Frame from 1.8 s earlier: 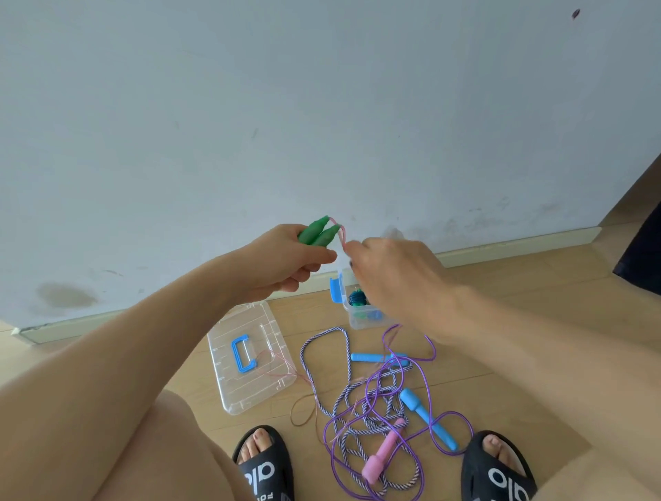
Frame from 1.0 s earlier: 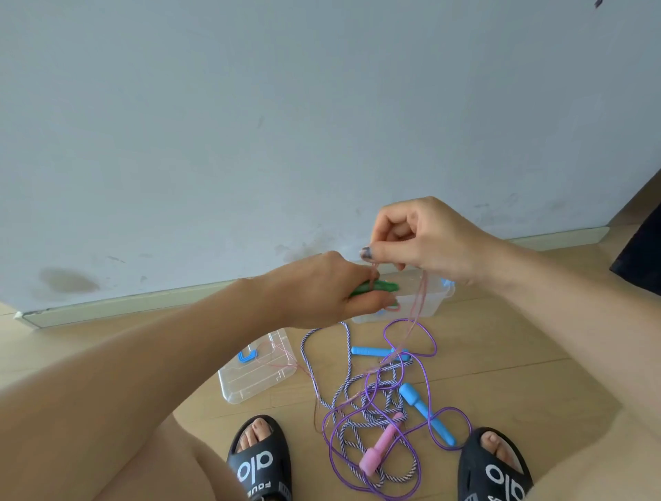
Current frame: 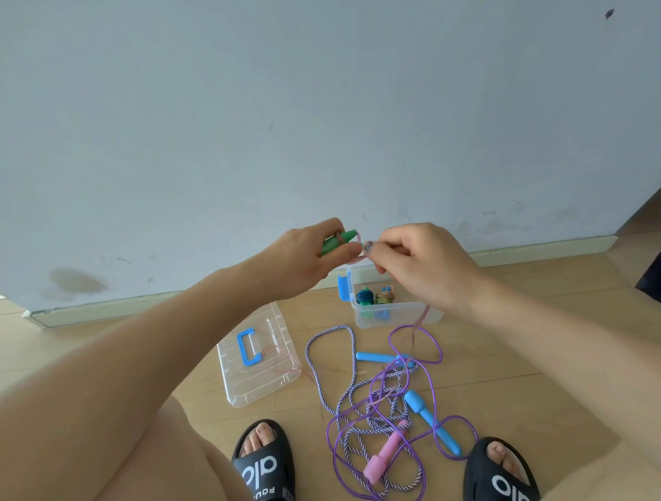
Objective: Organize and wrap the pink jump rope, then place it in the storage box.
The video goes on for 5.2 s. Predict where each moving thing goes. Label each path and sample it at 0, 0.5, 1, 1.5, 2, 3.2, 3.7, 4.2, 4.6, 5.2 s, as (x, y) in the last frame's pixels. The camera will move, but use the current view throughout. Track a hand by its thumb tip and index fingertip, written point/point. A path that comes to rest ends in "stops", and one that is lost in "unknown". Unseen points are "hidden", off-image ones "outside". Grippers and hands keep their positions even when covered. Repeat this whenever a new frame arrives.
pink jump rope with green handles: (340, 242) (364, 277) (367, 256) (344, 231) (333, 258) (330, 227) (347, 267) (378, 264) (337, 240) (382, 279)
left hand: (362, 242)/(341, 254) (382, 288)/(360, 289) (384, 274)/(369, 271) (354, 259)/(337, 267) (324, 269)/(307, 276) (338, 246)/(319, 262) (334, 279)/(322, 278) (365, 286)/(349, 283) (324, 253)/(319, 265) (362, 288)/(347, 283)
right hand: (368, 244)/(385, 272) (349, 238)/(378, 260) (354, 226)/(382, 263) (370, 263)/(384, 294) (343, 271)/(387, 287) (358, 251)/(393, 277) (357, 234)/(404, 255) (365, 258)/(382, 269) (357, 257)/(382, 286) (361, 224)/(409, 239)

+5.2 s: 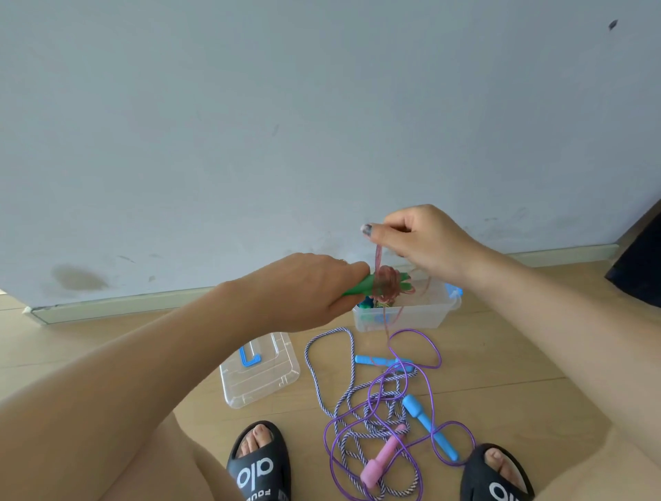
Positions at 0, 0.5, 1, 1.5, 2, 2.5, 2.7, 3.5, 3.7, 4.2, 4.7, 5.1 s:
pink jump rope with green handles: (383, 283) (349, 213) (385, 303) (360, 233) (348, 276) (392, 286) (379, 239) (386, 305) (398, 280) (355, 246) (393, 292) (393, 297)
left hand: (363, 291)/(348, 286) (339, 236)/(326, 250) (363, 310)/(357, 303) (358, 262)/(346, 269) (341, 287)/(328, 292) (371, 303)/(347, 304) (370, 268)/(356, 279) (365, 315)/(348, 306) (383, 305)/(368, 293) (351, 268)/(335, 271) (375, 309)/(357, 295) (375, 309)/(378, 285)
right hand: (363, 227)/(410, 243) (371, 253)/(398, 285) (348, 216)/(398, 233) (365, 249)/(399, 269) (343, 245)/(391, 267) (346, 253)/(388, 270) (369, 270)/(391, 282) (341, 251)/(394, 255) (358, 257)/(394, 274) (372, 257)/(404, 292) (363, 238)/(416, 247) (374, 274)/(364, 278)

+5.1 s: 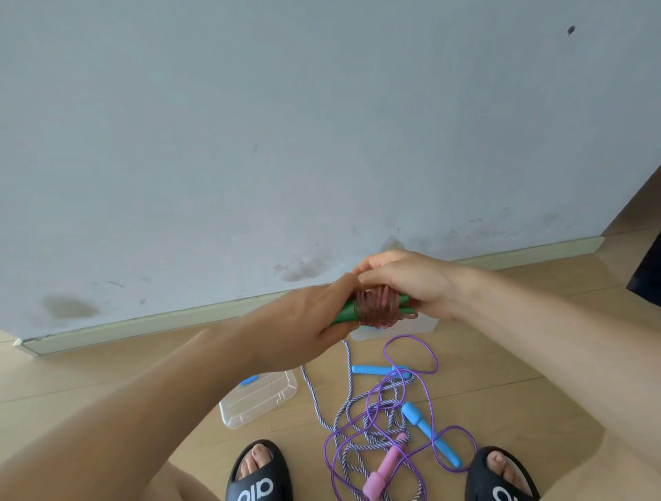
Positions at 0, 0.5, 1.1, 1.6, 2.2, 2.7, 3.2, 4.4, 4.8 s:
pink jump rope with green handles: (376, 307) (368, 290) (335, 259) (331, 256) (329, 252) (334, 264) (330, 258) (331, 250) (340, 250)
left hand: (358, 321)/(360, 297) (397, 309)/(379, 267) (357, 270)/(347, 255) (355, 268)/(340, 248) (359, 265)/(340, 248) (356, 276)/(352, 266) (354, 268)/(352, 255) (358, 258)/(349, 249) (361, 257)/(346, 245)
right hand: (356, 286)/(346, 290) (358, 279)/(352, 281) (360, 256)/(353, 264) (366, 251)/(358, 255) (374, 242)/(364, 248) (369, 251)/(359, 251) (364, 243)/(356, 247) (360, 234)/(365, 231) (366, 247)/(374, 233)

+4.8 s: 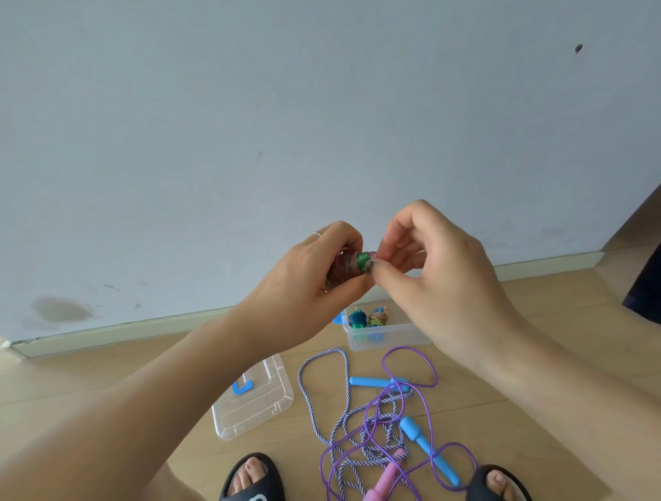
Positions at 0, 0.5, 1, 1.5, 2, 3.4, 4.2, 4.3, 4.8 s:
pink jump rope with green handles: (348, 265) (354, 265) (353, 268) (361, 274) (348, 277) (365, 266) (366, 279) (374, 284) (404, 278)
left hand: (369, 273)/(355, 260) (374, 273)/(355, 257) (376, 275)/(363, 262) (362, 254)/(356, 259) (350, 259)/(349, 271) (350, 240)/(357, 254) (358, 248)/(367, 258) (367, 255)/(373, 263) (385, 262)/(388, 269)
right hand: (375, 263)/(385, 250) (380, 260)/(399, 229) (379, 259)/(390, 230) (381, 260)/(390, 242) (369, 267)/(383, 242) (373, 248)/(371, 231) (398, 222)/(399, 219) (399, 231)/(400, 235) (395, 286)/(390, 277)

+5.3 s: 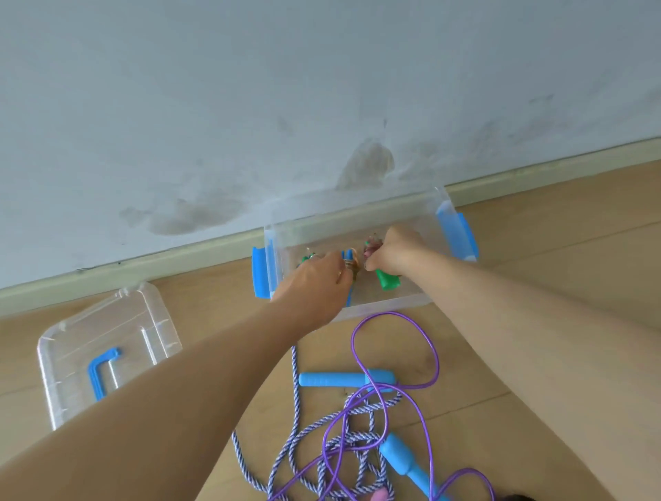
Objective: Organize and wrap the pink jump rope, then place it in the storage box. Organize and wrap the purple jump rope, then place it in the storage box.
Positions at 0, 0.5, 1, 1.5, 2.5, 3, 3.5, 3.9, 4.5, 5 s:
pink jump rope with green handles: (378, 260) (381, 276) (386, 300) stops
purple jump rope with pink handles: (374, 439) (374, 439) (374, 439) outside outside outside outside outside outside outside
left hand: (342, 267)/(336, 276) (327, 293)/(315, 303) outside/(293, 493) outside unknown
right hand: (369, 259)/(381, 257) (372, 249)/(379, 233) outside/(354, 495) outside unknown

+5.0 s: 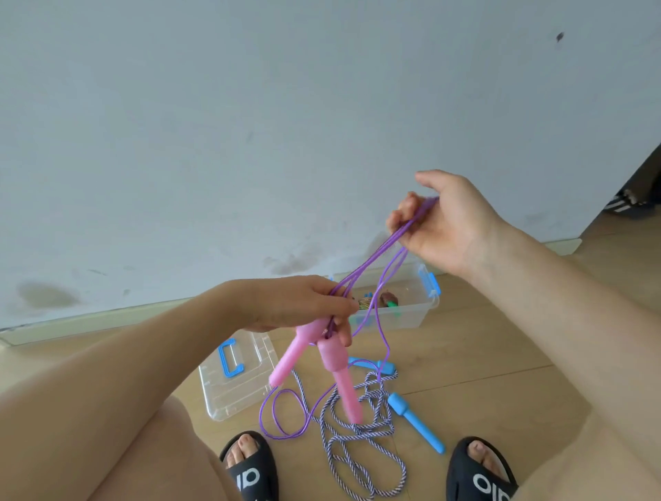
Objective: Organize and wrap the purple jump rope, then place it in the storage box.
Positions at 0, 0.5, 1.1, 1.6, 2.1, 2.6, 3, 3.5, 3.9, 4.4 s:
purple jump rope with pink handles: (328, 346) (314, 351) (338, 285) (351, 268) (344, 274) (333, 284) (336, 285) (347, 274) (349, 264) (349, 265)
left hand: (359, 311)/(340, 330) (366, 306)/(352, 322) (339, 320)/(343, 270) (357, 304)/(352, 261) (356, 304)/(343, 281) (350, 310)/(334, 291) (342, 323)/(332, 265) (349, 314)/(351, 229) (330, 278)/(322, 252) (328, 267)/(317, 254)
right hand: (413, 179)/(409, 192) (328, 249)/(331, 287) (370, 235)/(375, 248) (368, 220)/(389, 227) (363, 242)/(362, 239) (343, 272)/(347, 293) (346, 283)/(348, 286) (371, 268)/(367, 273) (373, 262)/(381, 265) (343, 253)/(348, 269)

